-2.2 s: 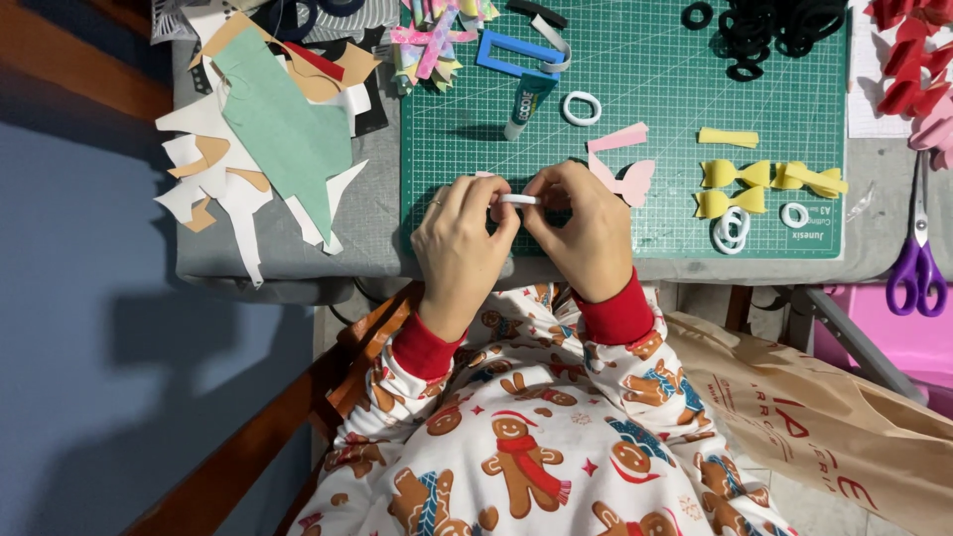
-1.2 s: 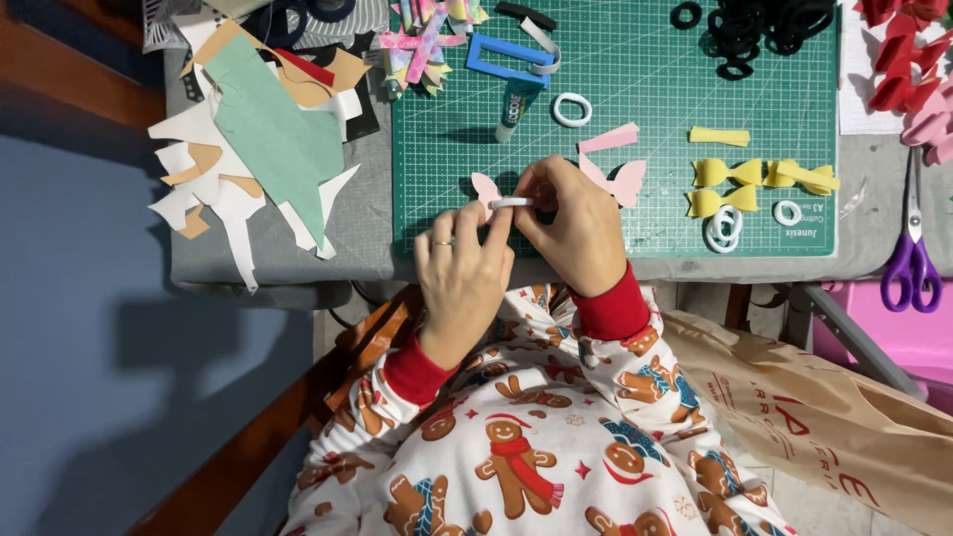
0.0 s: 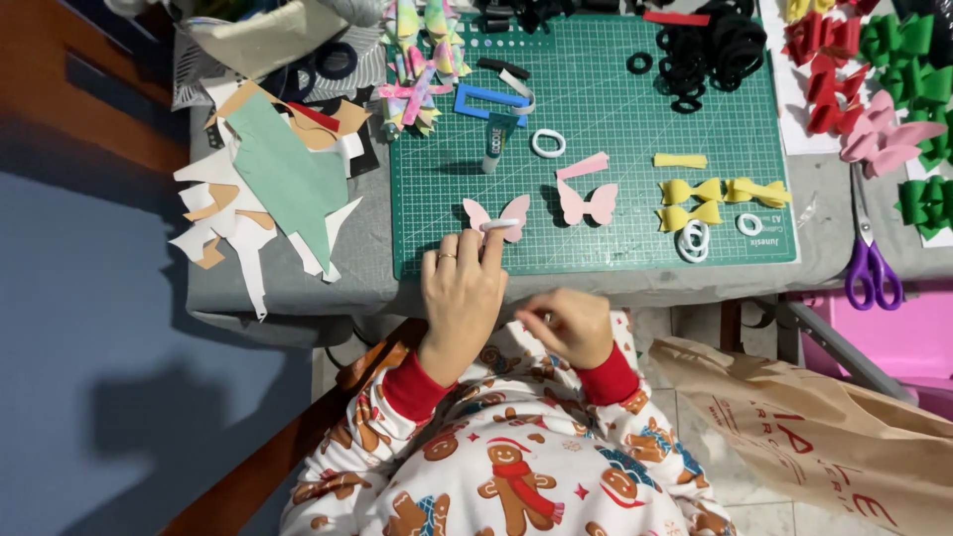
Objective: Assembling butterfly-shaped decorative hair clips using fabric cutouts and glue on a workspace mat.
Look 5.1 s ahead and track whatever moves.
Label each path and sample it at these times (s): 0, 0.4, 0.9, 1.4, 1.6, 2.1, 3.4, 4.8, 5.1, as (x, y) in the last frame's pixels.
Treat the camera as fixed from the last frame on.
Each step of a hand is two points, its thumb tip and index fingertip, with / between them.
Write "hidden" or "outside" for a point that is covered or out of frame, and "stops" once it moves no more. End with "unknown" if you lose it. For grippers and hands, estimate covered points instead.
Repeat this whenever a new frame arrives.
right hand: (521, 310)/(534, 306) (511, 326)/(521, 323) (516, 255)/(516, 235) (511, 251)/(507, 228) stops

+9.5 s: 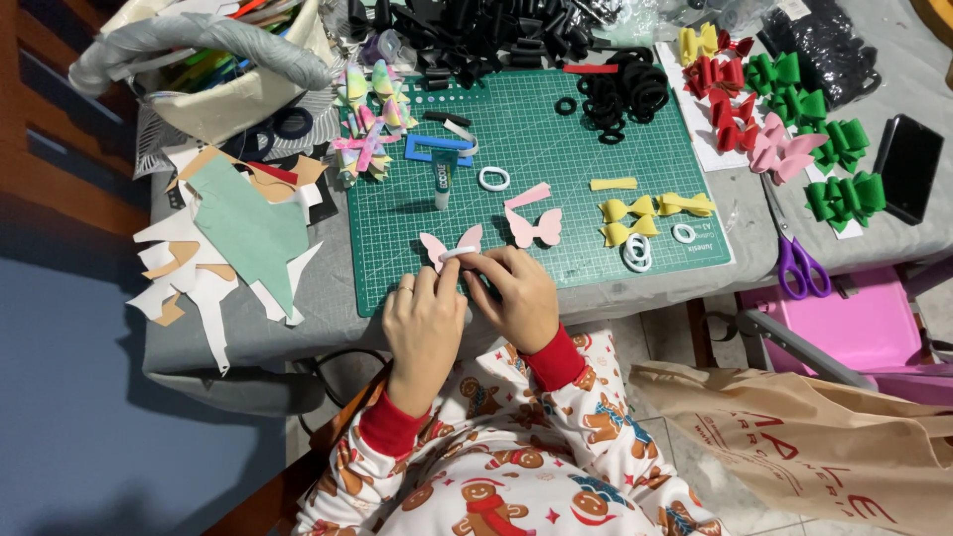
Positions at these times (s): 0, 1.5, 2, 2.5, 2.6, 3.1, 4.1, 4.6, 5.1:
pink butterfly cutout: (533, 228) (533, 228) (533, 228) (533, 228) (533, 228) (533, 228) (528, 236) (507, 249) (507, 249)
right hand: (471, 276)/(465, 255) (471, 276)/(464, 254) (470, 276)/(464, 256) (470, 277)/(463, 256) (469, 276)/(464, 255) (470, 276)/(464, 255) (534, 248)/(532, 229) (500, 215)/(499, 185) (440, 167)/(448, 154)

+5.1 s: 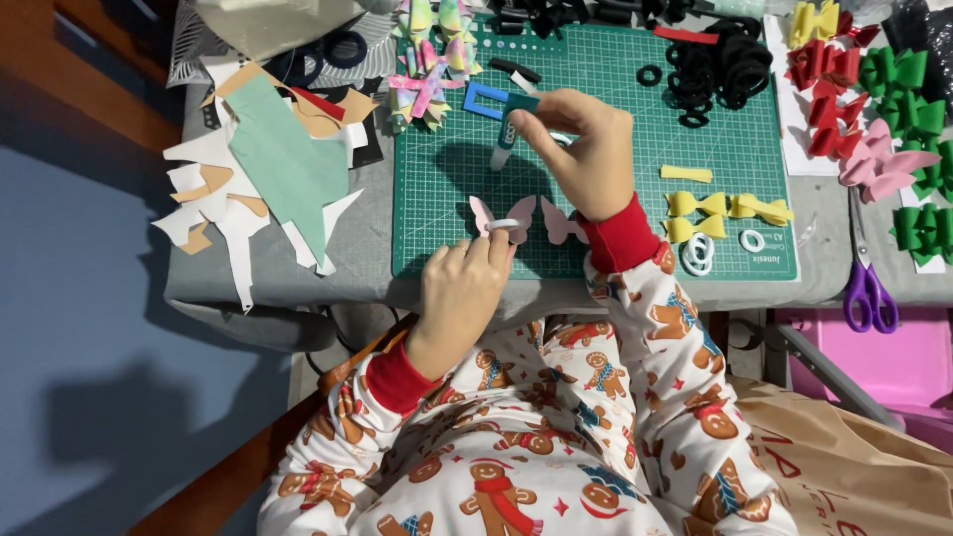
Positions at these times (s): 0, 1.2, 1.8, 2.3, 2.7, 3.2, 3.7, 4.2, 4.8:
teal glue tube: (511, 128) (661, 196) (657, 193) (629, 197) (623, 198) (619, 200) (617, 205) (619, 206) (624, 208)
left hand: (508, 244)/(496, 236) (509, 272)/(494, 228) (584, 317)/(565, 252) (609, 307)/(575, 230) (605, 308)/(574, 234) (600, 306)/(575, 233) stops
right hand: (516, 119)/(527, 105) (696, 195)/(684, 179) (681, 194)/(668, 182) (634, 194)/(628, 193) (623, 195)/(621, 198) (619, 197)/(618, 199) (615, 203)/(615, 203) (616, 203)/(614, 207) (622, 207)/(627, 211)

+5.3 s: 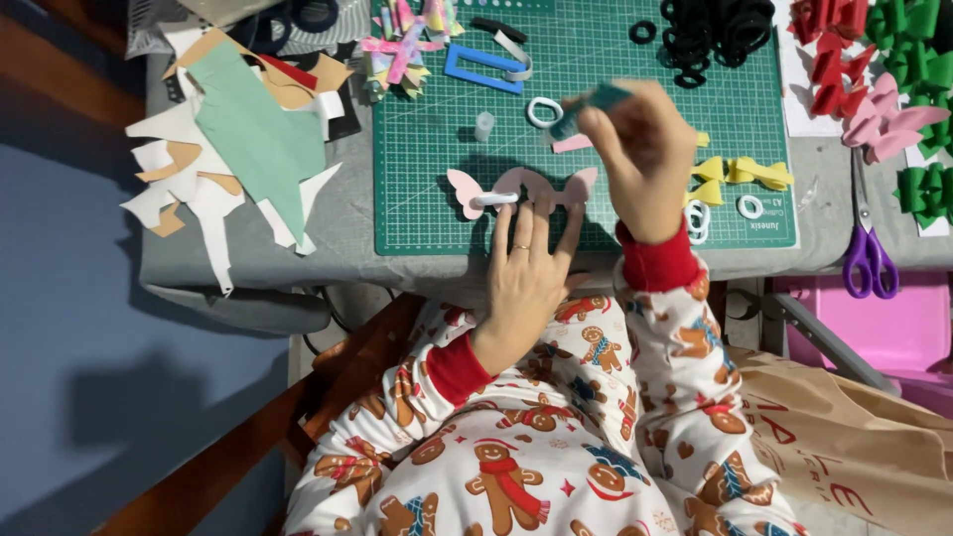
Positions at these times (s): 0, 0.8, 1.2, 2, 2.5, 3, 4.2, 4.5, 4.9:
white elastic hair tie: (545, 113) (548, 113) (549, 112) (581, 201) (573, 204) (578, 197) (564, 190) stops
pink butterfly cutout: (560, 192) (554, 194) (578, 187) stops
teal glue tube: (587, 110) (493, 100) stops
left hand: (575, 274)/(574, 204) (576, 267)/(573, 212) (605, 294)/(583, 217) (567, 203)/(568, 184) (562, 204)/(564, 177) (571, 195)/(568, 178) (545, 192)/(539, 189) (544, 194)/(536, 189) (544, 201)/(548, 194)
right hand: (583, 117)/(592, 96) (510, 105)/(516, 75) (555, 107)/(566, 95) (586, 206)/(603, 188) (577, 212)/(600, 188) (579, 203)/(597, 185) (575, 190)/(590, 183) (571, 192)/(586, 185) (563, 191)/(579, 182)

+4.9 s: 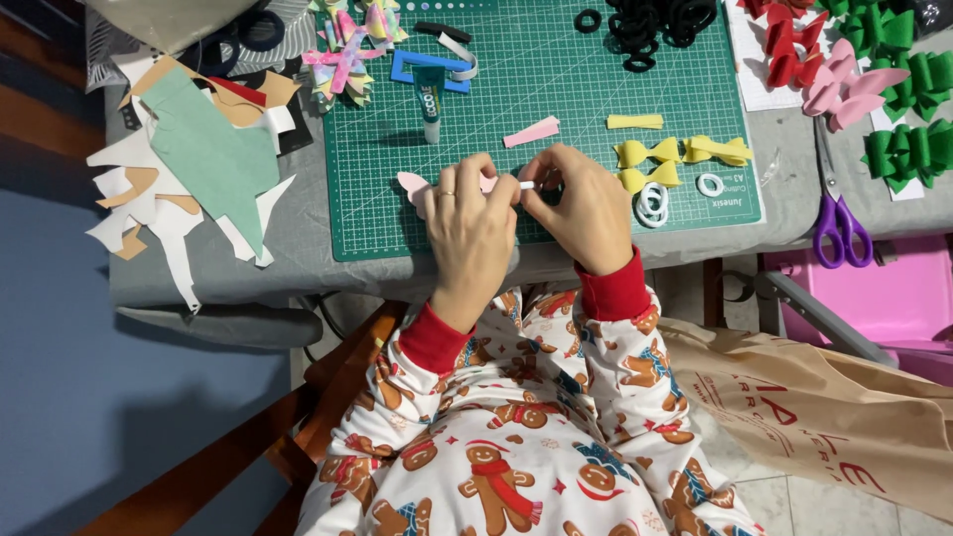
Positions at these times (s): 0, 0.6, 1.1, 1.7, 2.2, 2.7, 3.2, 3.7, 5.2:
left hand: (506, 199)/(508, 191) (506, 212)/(506, 197) (505, 214)/(503, 196) (506, 223)/(509, 195) stops
right hand: (522, 187)/(536, 177) (518, 188)/(533, 177) (538, 203)/(547, 180) (546, 187)/(555, 170) (535, 188)/(545, 167) stops

